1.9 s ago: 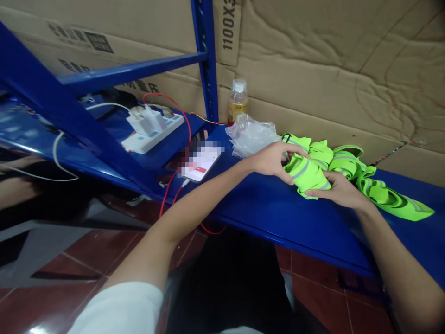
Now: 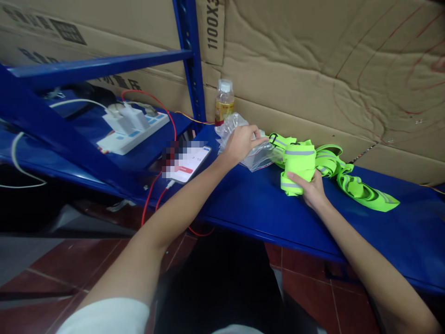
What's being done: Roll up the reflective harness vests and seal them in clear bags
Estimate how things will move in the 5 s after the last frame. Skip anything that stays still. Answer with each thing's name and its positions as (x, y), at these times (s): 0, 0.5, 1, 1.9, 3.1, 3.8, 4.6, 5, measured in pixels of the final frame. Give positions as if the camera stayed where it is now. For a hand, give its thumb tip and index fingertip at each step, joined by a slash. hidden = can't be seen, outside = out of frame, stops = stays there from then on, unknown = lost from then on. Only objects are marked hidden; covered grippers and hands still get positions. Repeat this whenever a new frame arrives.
rolled neon green reflective harness vest: (298, 168) (287, 174) (288, 173) (293, 172) (306, 161) (298, 156) (297, 159) (298, 161)
clear plastic zip bag: (252, 148) (258, 136) (271, 117) (279, 116) (301, 136) (293, 139) (286, 150) (286, 151)
left hand: (270, 139)/(259, 142) (285, 141)/(282, 145) (289, 159)/(290, 156) (298, 166)/(304, 158) (298, 176)/(306, 151) (296, 181)/(302, 151) (294, 165)/(294, 147) (292, 159)/(293, 145)
right hand: (285, 174)/(287, 166) (275, 182)/(280, 171) (279, 180)/(284, 168) (279, 177)/(286, 164) (297, 163)/(299, 156) (310, 158)/(291, 156) (298, 165)/(308, 150) (300, 164)/(307, 146)

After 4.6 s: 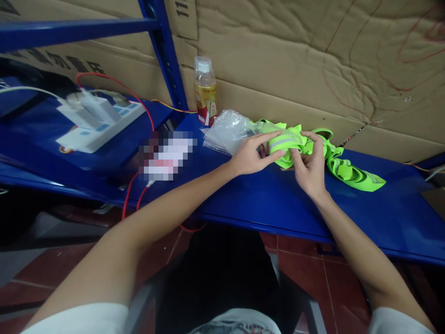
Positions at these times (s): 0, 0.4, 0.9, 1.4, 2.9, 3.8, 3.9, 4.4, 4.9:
rolled neon green reflective harness vest: (286, 146) (288, 147) (283, 144) (283, 144) (274, 148) (280, 149) (281, 148) (276, 148) (273, 151)
clear plastic zip bag: (273, 136) (273, 136) (271, 136) (272, 136) (264, 137) (265, 134) (270, 134) (265, 136) (265, 140)
left hand: (283, 152)/(283, 133) (281, 146)/(282, 131) (279, 140)/(280, 129) (279, 154)/(274, 136) (273, 158)/(276, 140) (274, 161)/(284, 141) (279, 163)/(287, 139) (282, 158)/(285, 142) (271, 151)/(279, 145)
right hand: (287, 152)/(298, 135) (290, 151)/(296, 131) (282, 160)/(292, 133) (283, 157)/(288, 136) (285, 156)/(286, 150) (293, 153)/(292, 145) (299, 151)/(297, 143) (291, 153)/(288, 146) (287, 156)/(281, 151)

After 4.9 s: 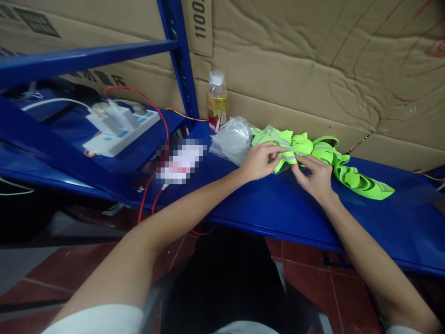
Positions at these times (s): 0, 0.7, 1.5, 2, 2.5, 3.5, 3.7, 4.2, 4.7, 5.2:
rolled neon green reflective harness vest: (281, 157) (278, 151) (278, 155) (278, 155) (279, 156) (281, 155) (289, 144) (295, 161) (288, 169) (289, 177)
clear plastic zip bag: (273, 147) (272, 145) (275, 152) (276, 154) (278, 155) (280, 152) (288, 138) (296, 162) (289, 169) (290, 178)
left hand: (279, 157)/(286, 152) (283, 163)/(281, 161) (283, 163)/(279, 149) (276, 165)/(280, 150) (275, 166)/(284, 151) (283, 167)/(281, 159) (291, 161)/(290, 156) (297, 147)/(297, 135) (294, 143)/(293, 143) (296, 169)/(290, 148)
right hand: (294, 162)/(289, 157) (293, 163)/(287, 156) (291, 161)/(292, 164) (289, 163)/(285, 151) (290, 163)/(287, 160) (290, 157)/(288, 155) (293, 161)/(299, 146) (291, 168)/(303, 153) (307, 154)/(305, 138) (302, 164)/(305, 151)

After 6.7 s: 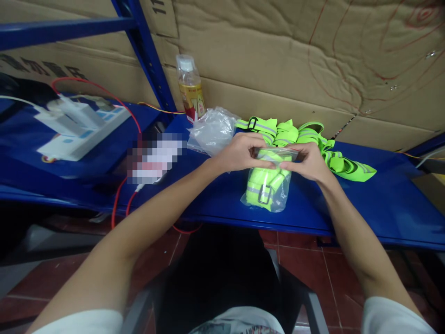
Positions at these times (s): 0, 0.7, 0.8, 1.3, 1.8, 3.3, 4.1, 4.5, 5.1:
rolled neon green reflective harness vest: (268, 179) (266, 178) (266, 178) (267, 179) (265, 175) (265, 160) (270, 161) (271, 169) (279, 182)
clear plastic zip bag: (268, 180) (267, 178) (267, 178) (267, 179) (266, 175) (265, 160) (270, 161) (271, 169) (280, 182)
left hand: (277, 169)/(260, 162) (272, 169)/(255, 160) (273, 169)/(259, 159) (275, 173)/(273, 140) (274, 166)/(271, 134) (261, 126)/(259, 127) (265, 132)/(262, 133) (266, 140)/(260, 142) (266, 157)/(265, 157)
right hand: (274, 170)/(278, 158) (271, 170)/(277, 157) (272, 168)/(279, 159) (273, 167)/(272, 149) (279, 150)/(274, 143) (287, 135)/(283, 136) (291, 136)/(292, 136) (285, 139)/(285, 140) (279, 149)/(279, 148)

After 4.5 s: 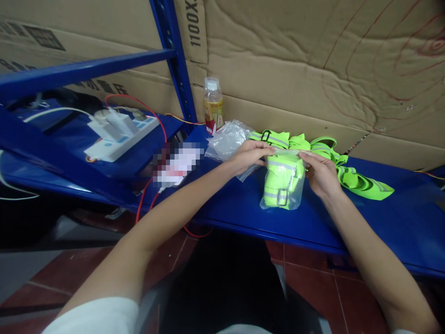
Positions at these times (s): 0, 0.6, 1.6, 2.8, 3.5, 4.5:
rolled neon green reflective harness vest: (283, 181) (292, 194) (294, 192) (289, 194) (287, 196) (283, 180)
clear plastic zip bag: (284, 181) (293, 194) (295, 193) (291, 194) (289, 196) (281, 177)
left hand: (281, 153)/(274, 154) (279, 169)/(278, 169) (284, 165)/(276, 172) (285, 163)/(273, 170) (284, 162)/(269, 170) (278, 147)/(264, 158)
right hand: (298, 153)/(298, 154) (293, 162)/(292, 161) (292, 158)/(291, 159) (290, 158)/(287, 160) (287, 160)/(287, 160) (278, 176)/(291, 180)

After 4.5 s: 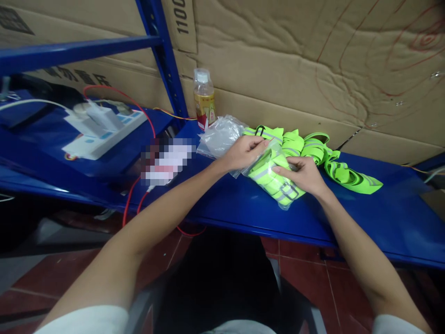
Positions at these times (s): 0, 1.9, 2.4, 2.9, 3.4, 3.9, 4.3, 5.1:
rolled neon green reflective harness vest: (277, 176) (364, 137) (357, 164) stops
clear plastic zip bag: (275, 173) (366, 133) (362, 164) stops
clear plastic zip bag: (222, 136) (238, 144) (255, 130) (262, 144) (278, 131) (282, 138) (250, 184) (254, 161)
left hand: (272, 143)/(257, 154) (251, 137)/(247, 136) (247, 123)/(246, 120) (260, 148)/(257, 130) (251, 130)/(245, 128) (255, 139)/(254, 135) (251, 157)/(258, 157) (254, 123)/(252, 136)
right hand: (272, 172)/(285, 176) (374, 127)/(366, 140) (318, 130)/(308, 129) (276, 140)/(278, 143) (288, 138)/(293, 138) (301, 142)/(294, 148) (278, 155)/(271, 155) (269, 159)/(266, 157)

